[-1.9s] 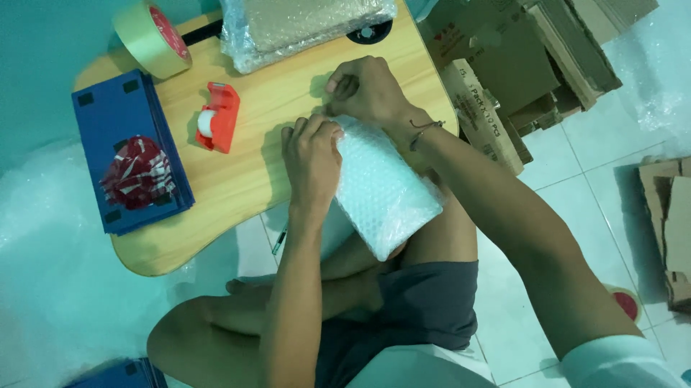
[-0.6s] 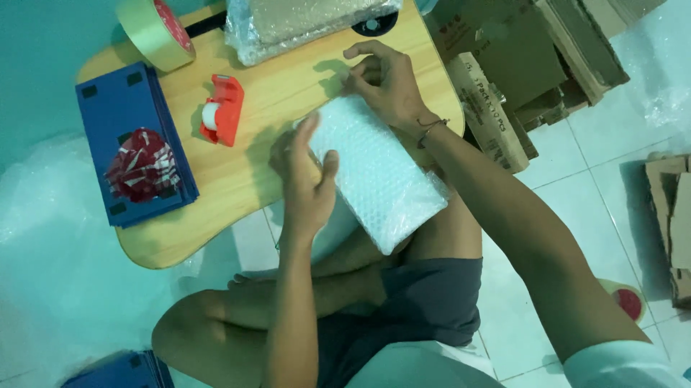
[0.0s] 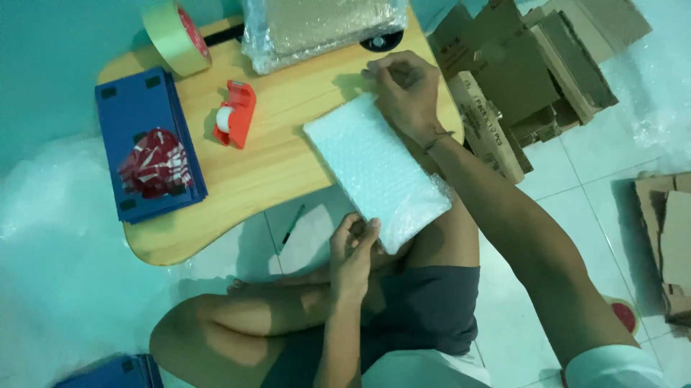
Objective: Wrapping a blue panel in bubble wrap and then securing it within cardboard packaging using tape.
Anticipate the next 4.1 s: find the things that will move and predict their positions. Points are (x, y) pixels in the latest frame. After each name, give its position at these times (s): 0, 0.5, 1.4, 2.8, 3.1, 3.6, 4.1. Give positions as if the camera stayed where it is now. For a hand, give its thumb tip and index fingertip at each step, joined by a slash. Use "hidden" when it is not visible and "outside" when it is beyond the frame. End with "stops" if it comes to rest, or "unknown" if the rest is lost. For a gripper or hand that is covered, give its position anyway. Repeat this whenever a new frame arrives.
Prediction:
bubble-wrapped light blue panel: (377, 170) (340, 153) (334, 161) stops
folded brown cardboard sheet with black print: (489, 126) (489, 126) (489, 126) (513, 158) (523, 183) (506, 144) (480, 144)
left hand: (376, 224)/(375, 216) (392, 196)/(383, 195) (510, 201)/(500, 185) (532, 197)/(485, 150) (538, 241)/(482, 189) (497, 244)/(433, 189) (429, 239)/(376, 163)
right hand: (378, 73)/(380, 69) (452, 111)/(456, 104) (530, 108)/(548, 91) (527, 130)/(528, 133) (527, 120)/(533, 125) (568, 121)/(535, 137) (545, 135)/(537, 118)

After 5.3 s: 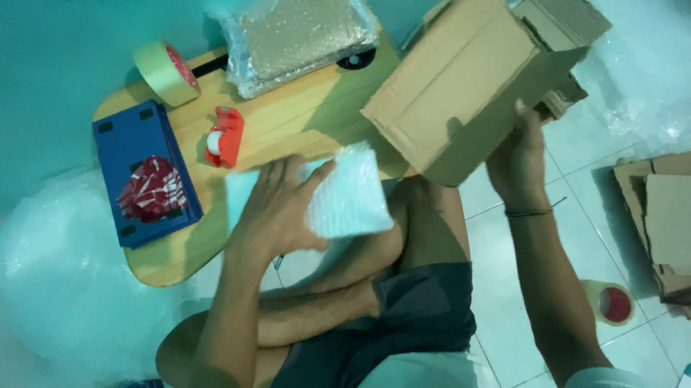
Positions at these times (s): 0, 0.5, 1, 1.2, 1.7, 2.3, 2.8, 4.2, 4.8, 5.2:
bubble-wrapped light blue panel: (311, 198) (338, 164) (338, 159) (338, 161) (329, 160) (331, 160) (334, 161) (298, 144) stops
folded brown cardboard sheet with black print: (475, 92) (356, 180) (342, 179) (340, 178) (331, 170) (331, 169) (337, 169) (316, 156) (318, 154) (318, 150)
left hand: (323, 243)/(327, 163) (367, 223)/(327, 119) (370, 195)/(348, 127) (364, 189)/(349, 129) (283, 164)/(281, 138) (283, 260)/(271, 197) (304, 223)/(293, 202) (283, 184)/(275, 191) (287, 194)/(293, 176) (324, 205)/(309, 173)
right hand: (521, 105)/(505, 86) (378, 193)/(401, 174) (355, 210)/(386, 187) (357, 209)/(399, 189) (426, 179)/(440, 136) (410, 185)/(412, 150) (408, 177)/(394, 149) (378, 156)/(379, 144) (376, 186)/(372, 177) (370, 196)/(340, 171)

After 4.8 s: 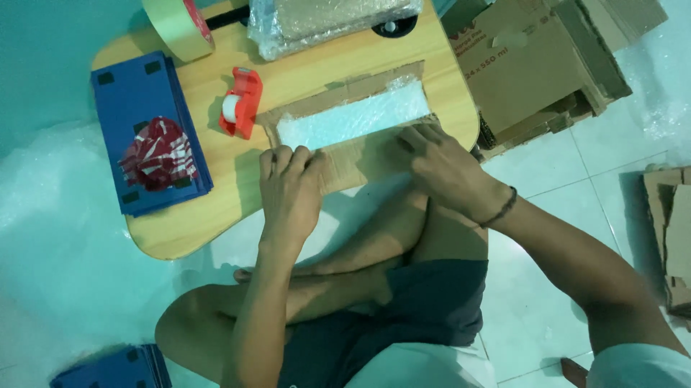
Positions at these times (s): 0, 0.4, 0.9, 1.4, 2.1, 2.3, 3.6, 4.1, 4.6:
left hand: (313, 175)/(322, 156) (351, 190)/(342, 156) (334, 180)/(345, 161) (335, 189)/(341, 162) (334, 188)/(343, 159) (337, 185)/(343, 160) (350, 186)/(328, 125) (359, 149)/(335, 114) (358, 144)/(337, 117)
right hand: (409, 175)/(405, 166) (396, 184)/(372, 156) (394, 180)/(364, 158) (376, 161)/(362, 68) (365, 149)/(370, 112) (362, 151)/(366, 111) (363, 150)/(382, 105) (361, 151)/(379, 107) (361, 152)/(368, 125)

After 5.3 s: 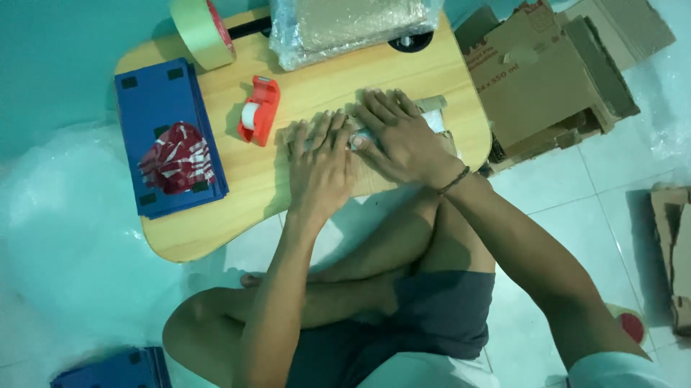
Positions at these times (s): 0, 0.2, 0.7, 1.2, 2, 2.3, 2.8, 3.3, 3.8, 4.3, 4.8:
folded brown cardboard sheet with black print: (368, 150) (369, 154) (365, 156) (372, 154) (379, 158) stops
packing tape roll with red core: (203, 32) (203, 32) (198, 24) (181, 8) (369, 78) (366, 93) (373, 108) (376, 119) (382, 120) (375, 114) (374, 113)
left hand: (349, 147)/(351, 125) (347, 149)/(352, 127) (223, 27)/outside (212, 19)/outside (374, 90)/(345, 51) (366, 109)/(353, 77) (356, 119)/(361, 58) (366, 108)/(370, 74) (370, 106)/(373, 76) (356, 102)/(368, 74) (356, 101)/(372, 71)
right hand: (354, 144)/(359, 112) (356, 138)/(358, 113) (355, 141)/(352, 111) (357, 141)/(358, 108) (364, 145)/(360, 124) (405, 112)/(394, 121) (412, 119)/(396, 117) (408, 117)/(403, 133) (419, 128)/(412, 134) (414, 133)/(391, 127) (414, 132)/(393, 129)

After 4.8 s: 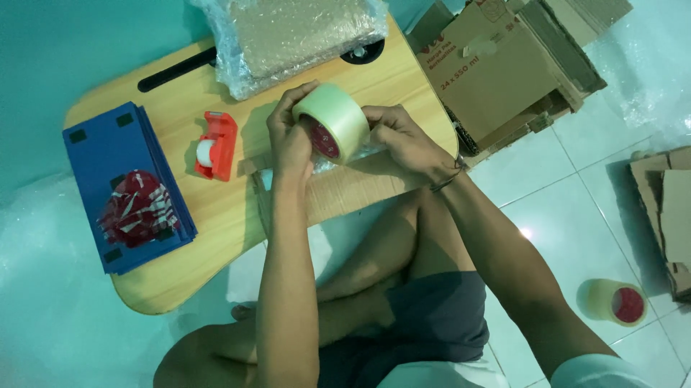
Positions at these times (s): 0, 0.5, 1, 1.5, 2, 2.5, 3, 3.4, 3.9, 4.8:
packing tape roll with red core: (330, 124) (332, 123) (329, 123) (333, 124) (330, 122) (334, 115) (331, 117) (335, 106) (332, 105) (336, 111)
left hand: (311, 114)/(320, 82) (325, 108)/(321, 84) (327, 104)/(320, 88) (335, 105)/(323, 92) (320, 118)/(308, 77) (332, 115)/(304, 67) (325, 120)/(309, 76) (322, 128)/(328, 125) (319, 131)/(329, 128) (325, 123)/(335, 135)
right hand: (372, 137)/(351, 138) (374, 140)/(351, 140) (364, 141)/(359, 150) (371, 129)/(374, 148) (371, 143)/(346, 133) (372, 126)/(351, 117) (360, 120)/(346, 116) (364, 123)/(344, 101) (355, 136)/(336, 102) (362, 128)/(349, 128)

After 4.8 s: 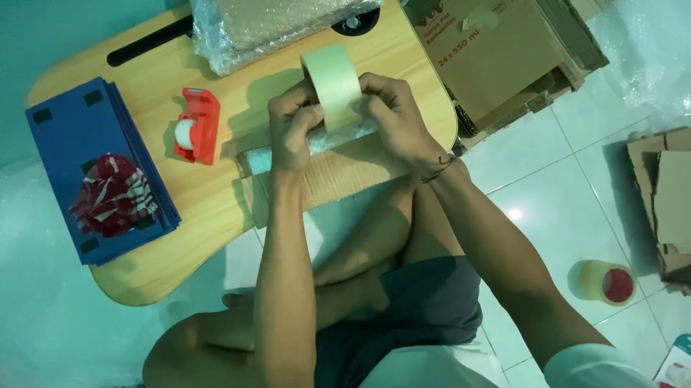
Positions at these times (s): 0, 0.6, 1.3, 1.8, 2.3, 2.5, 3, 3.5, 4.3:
packing tape roll with red core: (331, 87) (324, 82) (331, 79) (331, 82) (322, 79) stops
left hand: (319, 101)/(330, 114) (307, 81)/(311, 109) (319, 102)/(326, 80) (327, 111)/(324, 96) (313, 92)/(316, 81) (308, 92)/(313, 82) (301, 86)/(306, 77) stops
right hand: (359, 107)/(346, 107) (354, 122)/(328, 74) (355, 120)/(334, 70) (366, 108)/(339, 83) (359, 114)/(332, 70) (359, 119)/(329, 68) (349, 120)/(325, 68) (352, 121)/(327, 64) (357, 122)/(327, 63)

